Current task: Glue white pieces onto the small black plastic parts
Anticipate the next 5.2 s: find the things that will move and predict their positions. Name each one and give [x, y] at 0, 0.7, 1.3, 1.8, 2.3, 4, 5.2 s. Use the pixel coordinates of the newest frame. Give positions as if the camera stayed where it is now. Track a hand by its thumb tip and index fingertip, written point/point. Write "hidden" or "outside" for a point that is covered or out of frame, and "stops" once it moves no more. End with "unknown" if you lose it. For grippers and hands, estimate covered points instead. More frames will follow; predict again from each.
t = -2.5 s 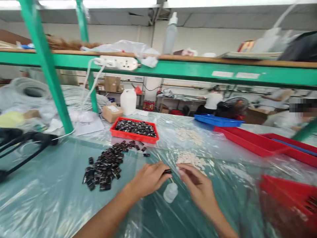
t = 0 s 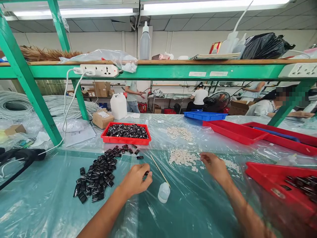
small translucent glue bottle: [164, 192] [164, 192] [164, 192] [164, 192] [164, 192] [164, 192] [167, 173]
small black plastic part: [146, 175] [161, 181] [163, 182] [162, 183] [160, 181] hidden hidden
left hand: [148, 173]/[147, 177] [162, 182]/[164, 180] [162, 186]/[166, 184] [162, 187]/[166, 185] [159, 184]/[164, 184] [133, 150]/[130, 147] [152, 161]/[153, 166]
right hand: [199, 151]/[198, 152] [172, 180]/[171, 176] [172, 185]/[170, 179] [172, 189]/[168, 182] [175, 187]/[166, 175] [170, 162]/[170, 161] [168, 179]/[169, 175]

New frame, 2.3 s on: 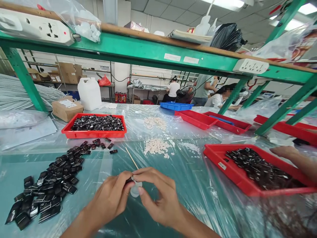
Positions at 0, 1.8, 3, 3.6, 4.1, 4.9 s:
small translucent glue bottle: [135, 190] [135, 190] [139, 168] [137, 171] [136, 172] [136, 177]
small black plastic part: hidden hidden [118, 155] [116, 171] stops
left hand: [128, 185]/[134, 182] [103, 146]/[101, 142] [123, 156]/[125, 161] [118, 173]/[117, 171] [116, 174]/[119, 170] [115, 174]/[120, 171]
right hand: [144, 187]/[132, 178] [144, 154]/[144, 153] [139, 174]/[140, 170] [138, 175]/[136, 162] [138, 175]/[134, 167] [138, 181]/[134, 172]

